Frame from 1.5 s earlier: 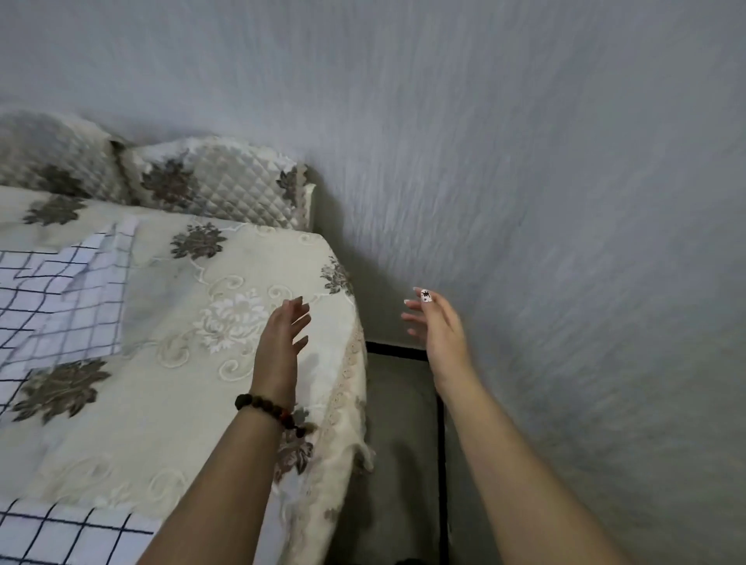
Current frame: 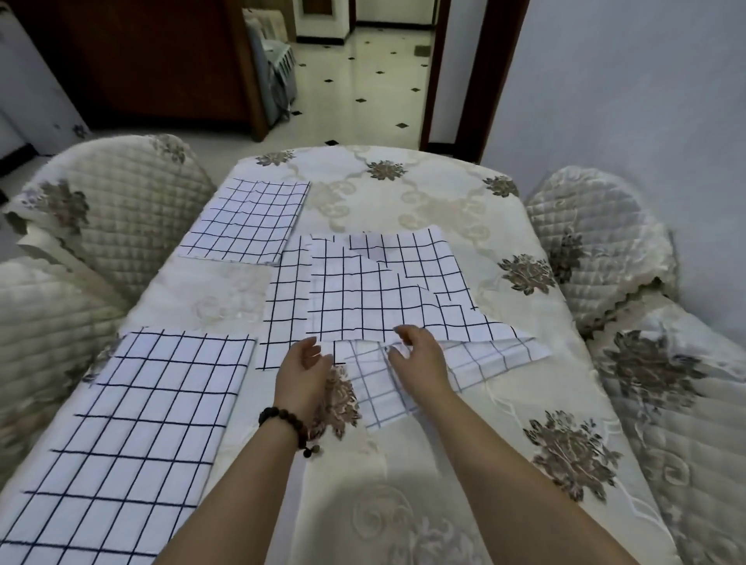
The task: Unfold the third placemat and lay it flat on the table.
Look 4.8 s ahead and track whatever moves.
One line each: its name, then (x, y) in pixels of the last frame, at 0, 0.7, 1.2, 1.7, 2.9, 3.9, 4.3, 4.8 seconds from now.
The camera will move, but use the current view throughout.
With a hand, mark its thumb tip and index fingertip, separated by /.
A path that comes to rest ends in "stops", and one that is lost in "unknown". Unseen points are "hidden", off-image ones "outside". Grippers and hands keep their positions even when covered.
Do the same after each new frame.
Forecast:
white black-grid placemat: (402, 320) (406, 310) (387, 319) (476, 271) (465, 423) (429, 413) (427, 422) (418, 426)
left hand: (328, 355)/(316, 337) (313, 348)/(292, 321) (319, 290)/(233, 256) (302, 170)/(300, 188) unknown
right hand: (392, 347)/(396, 330) (354, 318)/(352, 320) (435, 279)/(430, 272) (694, 159)/(695, 135) unknown

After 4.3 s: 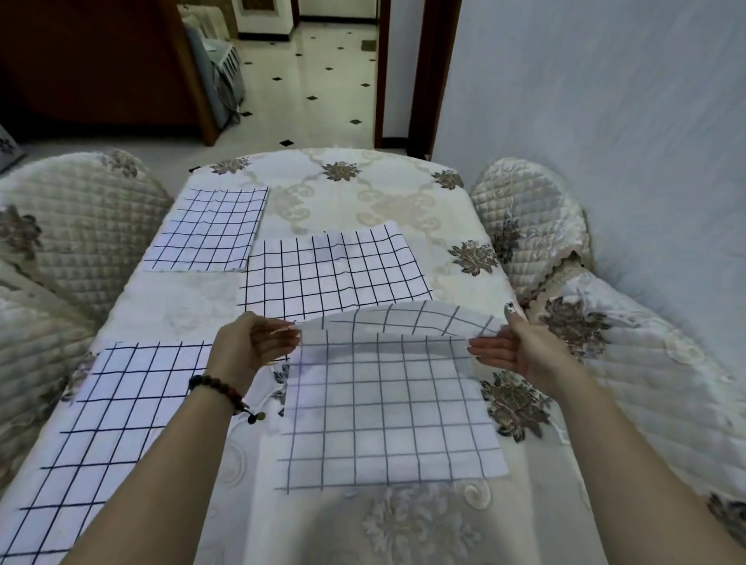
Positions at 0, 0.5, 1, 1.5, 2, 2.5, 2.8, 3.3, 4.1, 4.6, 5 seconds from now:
white black-grid placemat: (390, 390) (385, 396) (387, 402) (390, 406) (395, 421) (394, 465) (394, 472) (391, 466) stops
left hand: (270, 322)/(287, 331) (297, 414)/(290, 400) (299, 427)/(290, 409) (298, 439)/(277, 423) (299, 458)/(290, 464) (285, 508)/(278, 513) (285, 515)/(276, 522) (370, 425)/(374, 400) (363, 417)/(341, 382) (344, 429)/(324, 391) (372, 462)/(358, 424)
right hand: (501, 315)/(488, 344) (478, 420)/(483, 410) (479, 437)/(488, 432) (482, 443)/(507, 442) (507, 462)/(507, 477) (514, 524)/(521, 529) (513, 514)/(524, 534) (395, 408)/(392, 393) (406, 417)/(416, 380) (436, 415)/(448, 378) (385, 462)/(392, 427)

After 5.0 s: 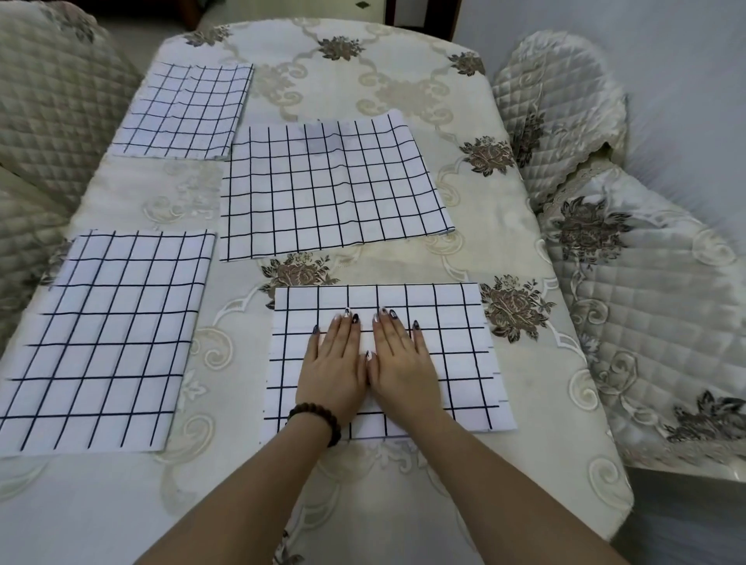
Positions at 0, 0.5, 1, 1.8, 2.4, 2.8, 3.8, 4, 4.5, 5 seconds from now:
white black-grid placemat: (382, 359) (379, 360) (378, 364) (380, 367) (379, 370) (370, 366) (455, 354) (474, 341) (494, 331) (501, 332)
left hand: (361, 354)/(349, 320) (312, 358)/(283, 321) (319, 300)/(310, 270) (355, 292)/(349, 288) (363, 294)/(355, 294) (346, 297)/(336, 298) (394, 324)/(388, 331) (411, 319)/(403, 325) (438, 316)/(426, 321) (441, 316)/(428, 325)
right hand: (374, 355)/(384, 324) (440, 353)/(459, 315) (465, 388)/(474, 366) (408, 436)/(405, 436) (413, 441)/(410, 438) (411, 416)/(409, 422) (520, 338)/(524, 337) (533, 314)/(534, 311) (557, 298)/(557, 299) (564, 299)/(563, 302)

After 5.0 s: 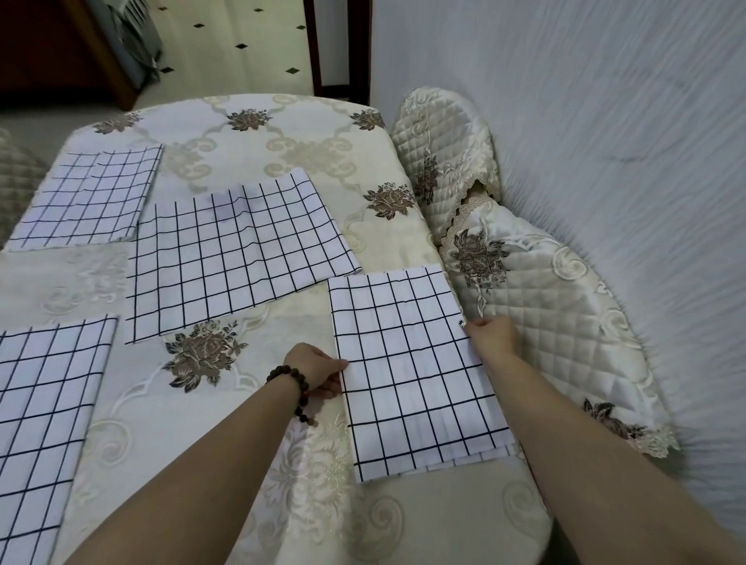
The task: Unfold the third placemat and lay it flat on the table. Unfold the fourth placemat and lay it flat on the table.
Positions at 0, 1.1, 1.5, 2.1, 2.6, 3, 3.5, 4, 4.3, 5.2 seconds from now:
white black-grid placemat: (411, 368) (404, 343) stops
left hand: (348, 364)/(337, 374) (72, 410)/(118, 392) outside unknown
right hand: (466, 326)/(468, 328) (391, 339)/(369, 339) (27, 488)/(6, 505) outside outside outside outside outside outside outside

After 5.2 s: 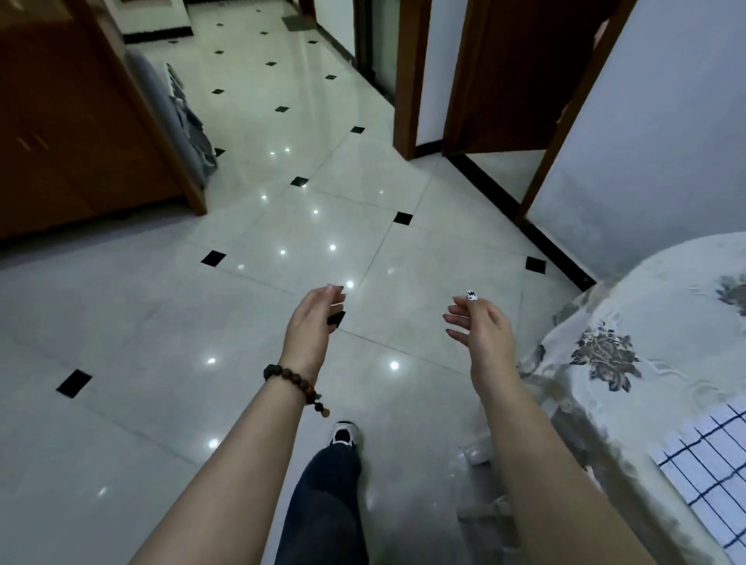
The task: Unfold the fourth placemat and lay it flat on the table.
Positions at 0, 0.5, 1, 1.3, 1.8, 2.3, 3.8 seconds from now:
left hand: (334, 282)/(351, 284) (436, 155)/(447, 163) (556, 121)/(564, 130) (645, 96)/(653, 109) outside outside outside
right hand: (470, 296)/(454, 298) (547, 197)/(533, 196) (643, 177)/(629, 174) (713, 161)/(700, 156) outside outside outside

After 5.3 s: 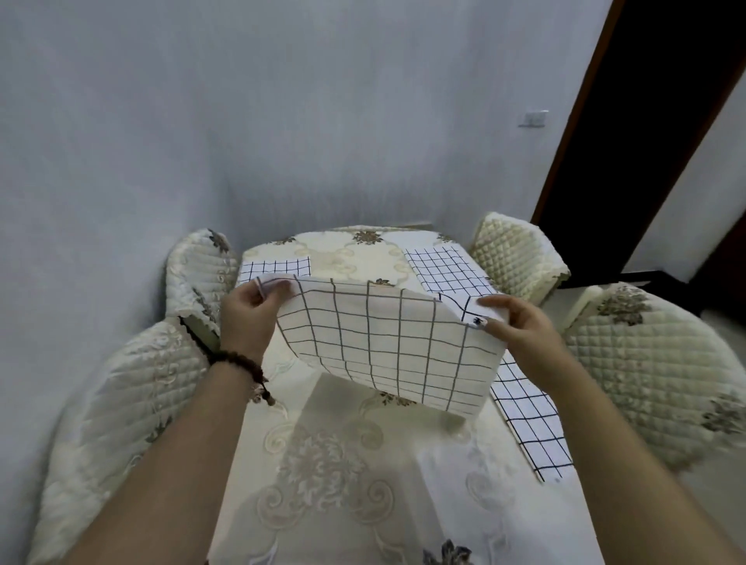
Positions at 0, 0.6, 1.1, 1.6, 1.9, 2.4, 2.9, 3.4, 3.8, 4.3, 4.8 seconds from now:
white black-grid placemat: (385, 344) (365, 339) (382, 333) (380, 359) (373, 376) (371, 395) (369, 406) (368, 425) (366, 437) stops
left hand: (293, 284)/(290, 282) (239, 203)/(244, 207) (238, 160)/(241, 179) (280, 226)/(282, 231) (294, 277)/(291, 279) (296, 315)/(295, 324) (292, 386)/(287, 379) (287, 445)/(277, 433) (285, 480)/(279, 461) (282, 487)/(282, 466) (291, 431)/(285, 429)
right hand: (473, 323)/(476, 306) (522, 278)/(513, 264) (542, 201)/(530, 208) (486, 252)/(476, 248) (462, 288)/(456, 285) (449, 324)/(442, 328) (446, 385)/(446, 379) (455, 448)/(462, 441) (463, 464)/(466, 462) (468, 471)/(466, 465) (452, 433)/(458, 426)

